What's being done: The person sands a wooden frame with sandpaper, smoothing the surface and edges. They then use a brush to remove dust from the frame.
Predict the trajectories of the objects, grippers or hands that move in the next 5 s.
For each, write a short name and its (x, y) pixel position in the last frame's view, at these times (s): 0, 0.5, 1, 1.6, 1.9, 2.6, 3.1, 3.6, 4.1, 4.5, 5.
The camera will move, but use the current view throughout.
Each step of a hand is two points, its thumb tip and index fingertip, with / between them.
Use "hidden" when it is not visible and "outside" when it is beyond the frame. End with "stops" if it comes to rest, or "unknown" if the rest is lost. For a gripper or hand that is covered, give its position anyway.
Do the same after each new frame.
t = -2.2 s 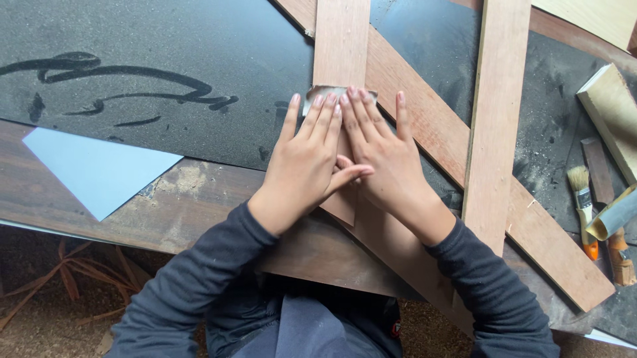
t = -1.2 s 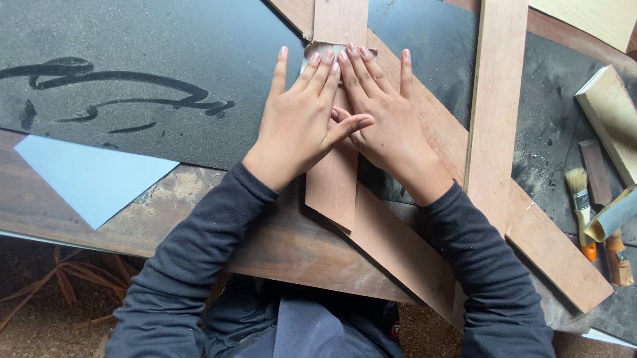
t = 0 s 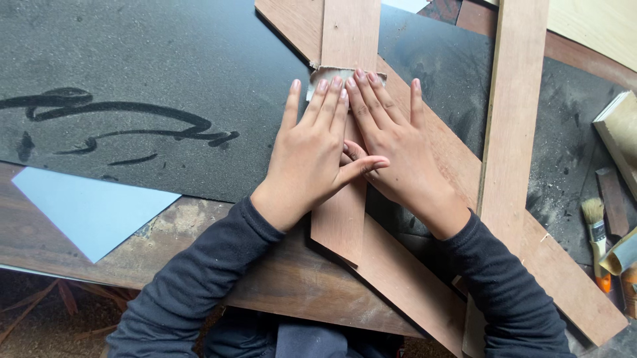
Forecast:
small worn piece of sandpaper: (342, 81) (341, 51) (345, 76) (344, 99) (356, 94) (434, 209) (486, 246) (523, 261) (548, 266) (559, 261) (561, 243)
left hand: (383, 165)/(338, 90) (385, 124)/(340, 56) (387, 159)/(343, 85) (380, 171)/(340, 103) (388, 151)/(363, 96) (390, 277)/(394, 228) (471, 320)/(487, 266) (503, 335)/(523, 283) (526, 341)/(537, 281) (537, 348)/(547, 288) (542, 353)/(550, 294)
right hand: (340, 140)/(351, 81) (341, 107)/(351, 50) (349, 133)/(357, 78) (353, 148)/(351, 98) (369, 125)/(368, 88) (450, 224)/(438, 208) (490, 267)/(493, 249) (519, 283)/(520, 269) (550, 290)/(555, 271) (561, 286)/(566, 266) (557, 270)/(567, 252)

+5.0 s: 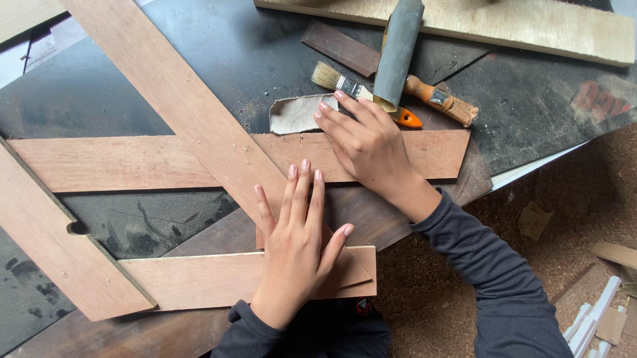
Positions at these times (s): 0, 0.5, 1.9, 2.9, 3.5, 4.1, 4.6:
paintbrush with orange-tipped handle: (364, 94) (349, 89) (299, 205) (323, 192) (338, 161) (349, 202) (362, 141)
rolled gray sandpaper sheet: (398, 54) (391, 42) (369, 93) stops
left hand: (349, 225)/(314, 173) (351, 226)/(317, 172) (290, 284)/(279, 247) (295, 280)/(280, 252) (293, 283)/(274, 254) (285, 279)/(266, 253) (284, 279)/(268, 255)
right hand: (331, 134)/(318, 114) (358, 112)/(357, 81) (315, 215)/(288, 203) (311, 213)/(307, 198) (308, 175)/(316, 168) (330, 219)/(332, 210) (336, 151)/(343, 143)

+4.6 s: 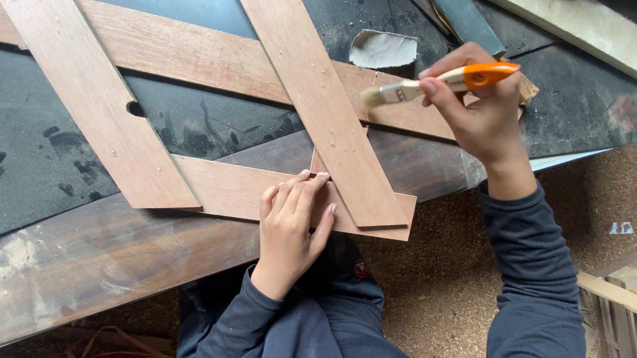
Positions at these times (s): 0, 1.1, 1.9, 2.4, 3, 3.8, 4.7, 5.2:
paintbrush with orange-tipped handle: (438, 85) (425, 174) (482, 135) (419, 171) (412, 161) (420, 116) (437, 101) (395, 115)
left hand: (329, 206)/(322, 178) (332, 208)/(331, 176) (353, 223)/(333, 178) (357, 230)/(324, 170) (349, 233)/(323, 161) (350, 233)/(318, 158) (346, 234)/(306, 158) (348, 233)/(304, 159)
right hand: (421, 82)/(425, 79) (421, 172)/(419, 172) (476, 132)/(477, 131) (417, 168)/(414, 164) (411, 151)/(407, 152) (419, 106)/(415, 109) (439, 93)/(438, 93) (396, 105)/(394, 105)

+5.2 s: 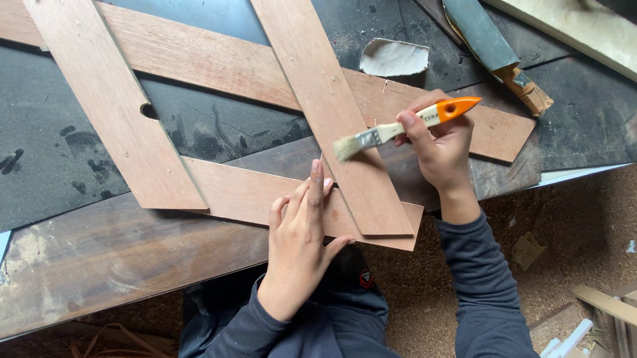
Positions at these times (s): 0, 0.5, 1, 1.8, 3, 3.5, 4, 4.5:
paintbrush with orange-tipped handle: (404, 126) (404, 140) (421, 108) (412, 88) (363, 75) (379, 64) (387, 9) (358, 48)
left hand: (351, 242)/(312, 166) (353, 244)/(312, 165) (351, 244)/(320, 168) (350, 240)/(315, 162) (350, 238)/(339, 173) stops
right hand: (406, 117)/(404, 116) (407, 124)/(403, 128) (419, 95)/(414, 99) (407, 75)/(402, 82) (352, 69)/(357, 73) (370, 53)/(371, 61) (373, 11)/(379, 9) (345, 43)/(348, 43)

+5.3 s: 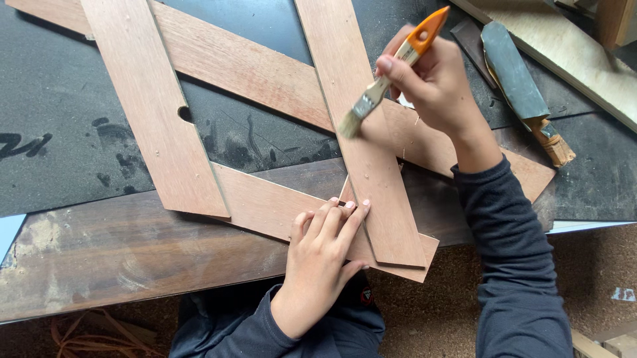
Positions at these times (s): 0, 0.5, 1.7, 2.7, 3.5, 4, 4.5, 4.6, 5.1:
paintbrush with orange-tipped handle: (392, 74) (427, 51) outside (383, 42) (415, 5) outside (339, 73) (332, 61) (339, 45)
left hand: (364, 267)/(364, 202) (364, 268)/(364, 202) (361, 250)/(372, 207) (356, 240)/(373, 207) (360, 238)/(375, 202) (355, 253)/(369, 199) (352, 238)/(369, 196) stops
right hand: (381, 64)/(384, 72) (419, 38)/(411, 53) outside (375, 27)/(378, 44) outside/(409, 4) outside (330, 87)/(335, 87) (320, 70)/(326, 68) (330, 60)/(326, 58)

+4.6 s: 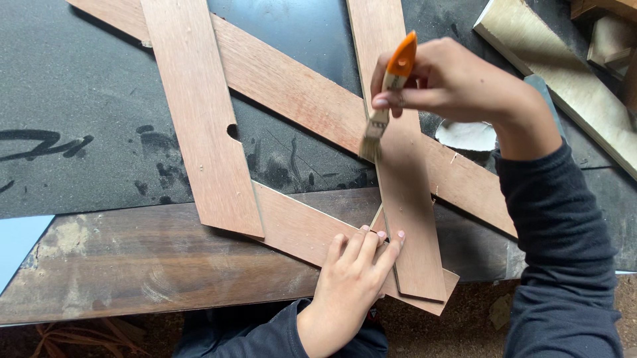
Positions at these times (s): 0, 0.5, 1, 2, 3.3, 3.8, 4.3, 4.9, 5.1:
paintbrush with orange-tipped handle: (387, 97) (402, 85) (400, 25) (386, 70) (384, 58) (344, 62) (339, 69) (349, 15) (329, 52)
left hand: (374, 273)/(398, 231) (375, 271)/(401, 231) (378, 269)/(401, 232) (382, 287)/(403, 235) (385, 268)/(404, 232) stops
right hand: (375, 105)/(377, 102) (391, 100)/(384, 94) (387, 43)/(388, 35) (369, 83)/(367, 82) (368, 63)/(365, 63) (326, 63)/(330, 62) (327, 69)/(329, 74) (332, 17)/(328, 23) (314, 55)/(318, 59)

